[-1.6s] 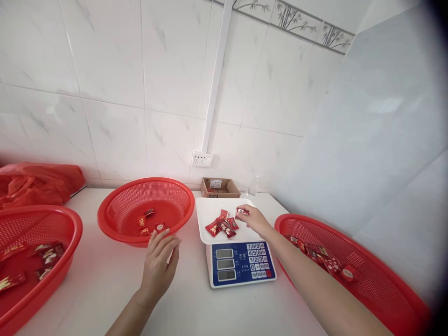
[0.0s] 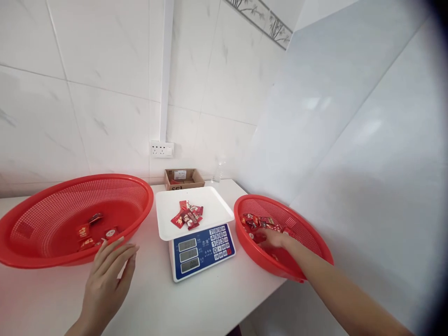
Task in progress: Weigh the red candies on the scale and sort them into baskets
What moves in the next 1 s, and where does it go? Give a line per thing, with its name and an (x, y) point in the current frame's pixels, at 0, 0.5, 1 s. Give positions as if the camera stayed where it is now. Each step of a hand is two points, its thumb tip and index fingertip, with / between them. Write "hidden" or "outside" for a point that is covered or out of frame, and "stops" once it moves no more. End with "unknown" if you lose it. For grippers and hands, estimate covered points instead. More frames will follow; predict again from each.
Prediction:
small red candy: hidden (225, 201) (196, 213)

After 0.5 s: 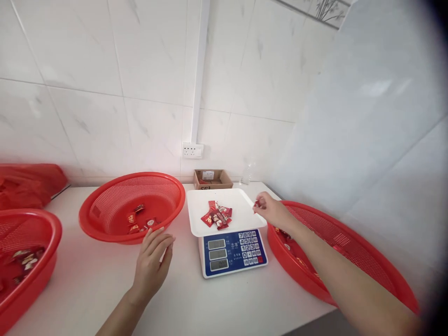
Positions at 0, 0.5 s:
small red candy: (257, 204) (226, 214)
right hand: (255, 208)/(255, 201) (231, 204)/(228, 199)

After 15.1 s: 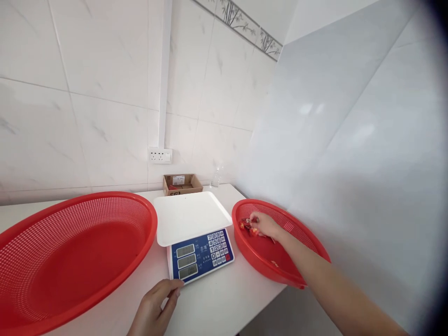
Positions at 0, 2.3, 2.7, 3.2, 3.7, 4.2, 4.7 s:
orange-red candy packet: (255, 231) (192, 225) stops
handful of mixed red candies: hidden (259, 214) (206, 213) (203, 200) (202, 200) stops
right hand: (249, 223)/(248, 223) (253, 214)/(255, 214) (200, 213)/(203, 212) (200, 201)/(199, 198) (200, 198)/(198, 196) (195, 199)/(196, 198) (197, 202)/(197, 203)

